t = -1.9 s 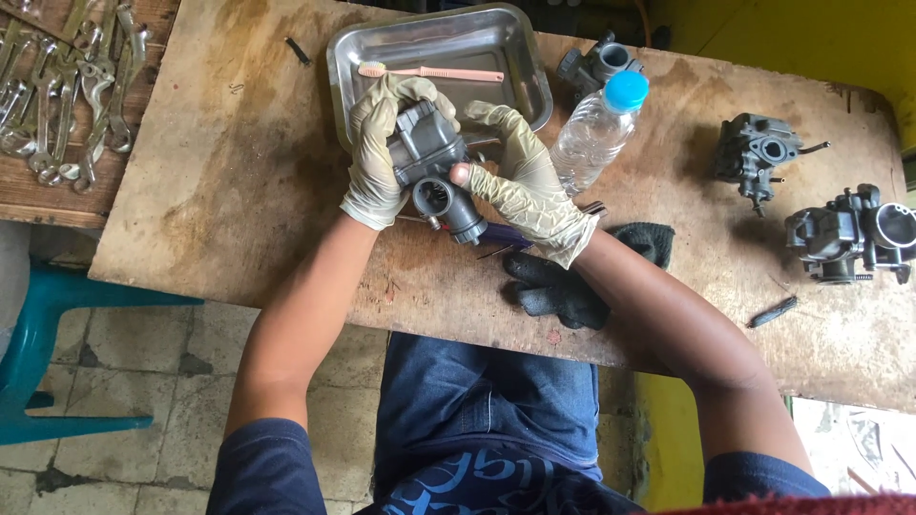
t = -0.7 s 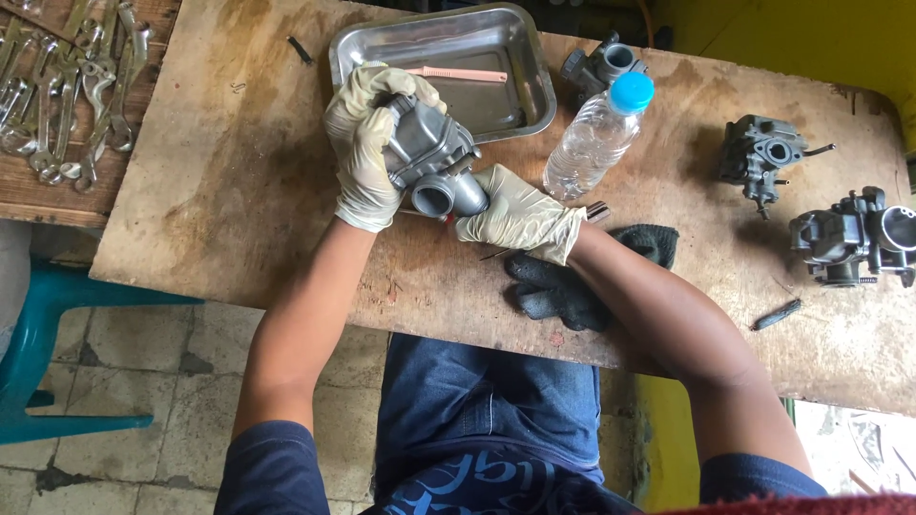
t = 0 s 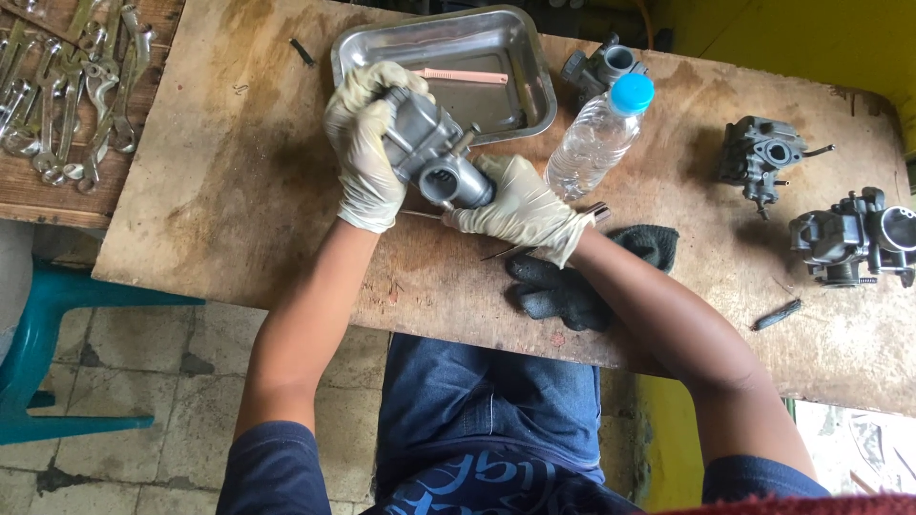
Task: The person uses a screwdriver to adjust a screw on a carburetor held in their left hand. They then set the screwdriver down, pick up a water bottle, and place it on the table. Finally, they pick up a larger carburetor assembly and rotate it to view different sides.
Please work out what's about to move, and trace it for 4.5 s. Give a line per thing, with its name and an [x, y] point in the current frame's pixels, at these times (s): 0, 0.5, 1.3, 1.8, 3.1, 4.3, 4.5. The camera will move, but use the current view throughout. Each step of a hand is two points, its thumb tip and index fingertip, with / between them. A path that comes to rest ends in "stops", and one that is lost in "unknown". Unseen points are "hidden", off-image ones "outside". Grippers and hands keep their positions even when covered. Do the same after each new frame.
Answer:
grey metal carburetor body: [428, 149] [417, 141] [419, 140] [420, 138] [374, 108] [361, 112] [363, 112]
carburetor cap with spring and slide: [485, 190] [472, 187] [478, 183] [484, 181] [472, 172] [448, 119] [448, 120]
left hand: [394, 94]/[400, 86] [378, 92]/[389, 80] [380, 97]/[395, 80] [378, 101]/[392, 79] [313, 79]/[318, 58] [302, 81]/[309, 53] [304, 79]/[311, 54]
right hand: [445, 220]/[466, 195] [470, 185]/[452, 190] [449, 206]/[468, 176] [457, 200]/[450, 201] [473, 184]/[473, 164] [454, 128]/[478, 116] [460, 132]/[483, 129]

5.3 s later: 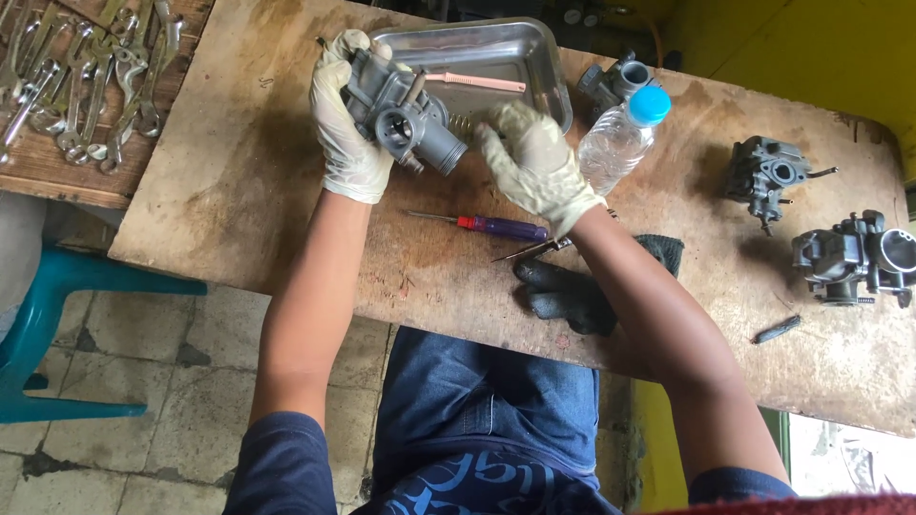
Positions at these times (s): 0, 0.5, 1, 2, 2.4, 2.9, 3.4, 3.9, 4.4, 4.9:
grey metal carburetor body: [396, 110] [416, 116] [420, 127] [430, 118] [439, 108] [458, 81] [448, 102] [441, 99] [448, 96] [451, 91]
left hand: [343, 66]/[360, 49] [360, 65]/[378, 36] [370, 54]/[404, 42] [372, 57]/[424, 50] [369, 44]/[427, 49] [350, 48]/[404, 33] [377, 60]/[433, 34] [390, 51]/[428, 42] [393, 54]/[414, 40] [376, 45]/[426, 35]
right hand: [483, 128]/[473, 133] [449, 173]/[437, 166] [453, 173]/[457, 140] [476, 164]/[496, 124] [472, 151]/[498, 105] [526, 98]/[513, 113] [519, 103]/[482, 162] [508, 111]/[490, 143] [477, 143]/[499, 102] [485, 134]/[500, 93]

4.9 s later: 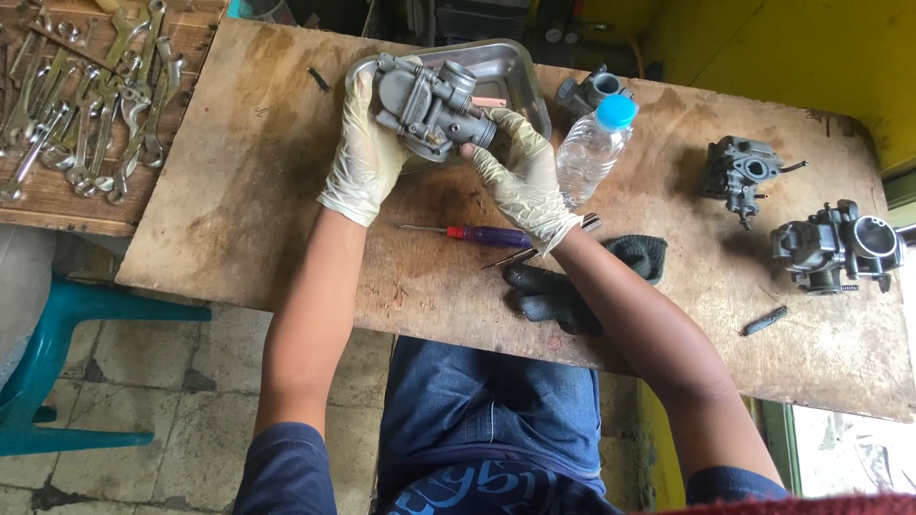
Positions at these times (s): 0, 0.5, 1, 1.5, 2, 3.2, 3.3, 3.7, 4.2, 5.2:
left hand: [358, 71]/[405, 60] [385, 112]/[369, 68] [380, 96]/[393, 68] [386, 97]/[395, 70] [390, 97]/[399, 89] [393, 98]/[401, 77] [390, 96]/[401, 76] [377, 93]/[387, 101] [384, 92]/[402, 76] [386, 95]/[398, 96]
right hand: [465, 147]/[477, 108] [479, 126]/[471, 101] [499, 107]/[472, 134] [504, 106]/[460, 145] [495, 111]/[463, 146] [494, 119]/[460, 161] [493, 118]/[464, 173] [488, 121]/[445, 158] [486, 122]/[448, 154] [451, 167]/[464, 188]

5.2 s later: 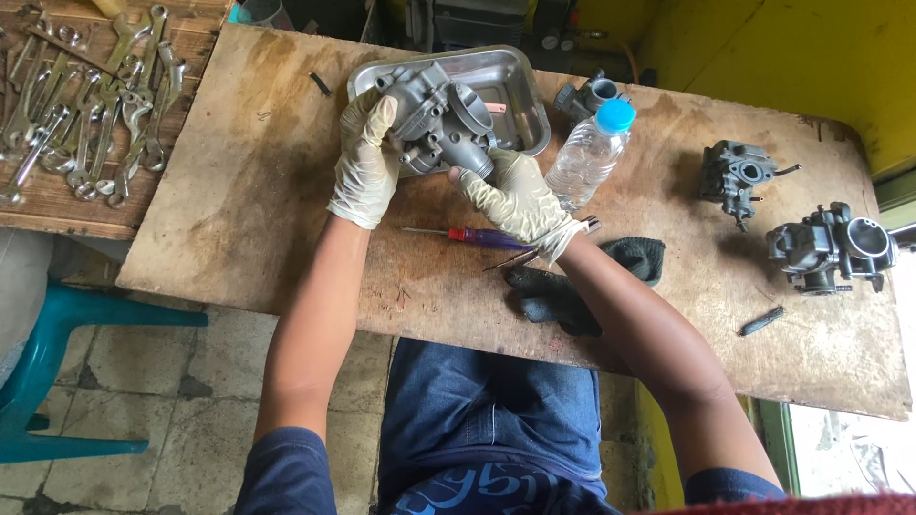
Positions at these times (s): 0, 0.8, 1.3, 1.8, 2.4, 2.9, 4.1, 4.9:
grey metal carburetor body: [438, 119] [453, 111] [452, 111] [454, 113] [453, 114] [451, 146] stops
left hand: [390, 100]/[401, 101] [366, 91]/[391, 131] [363, 87]/[393, 124] [370, 87]/[399, 124] [403, 104]/[416, 78] [442, 127]/[430, 96] [463, 169]/[439, 118] [462, 169]/[442, 117]
right hand: [453, 170]/[466, 191] [490, 141]/[450, 153] [493, 145]/[460, 168] [493, 144]/[466, 195] [473, 160]/[455, 191] [440, 203]/[445, 191] [462, 243]/[486, 226] [465, 248]/[455, 239]

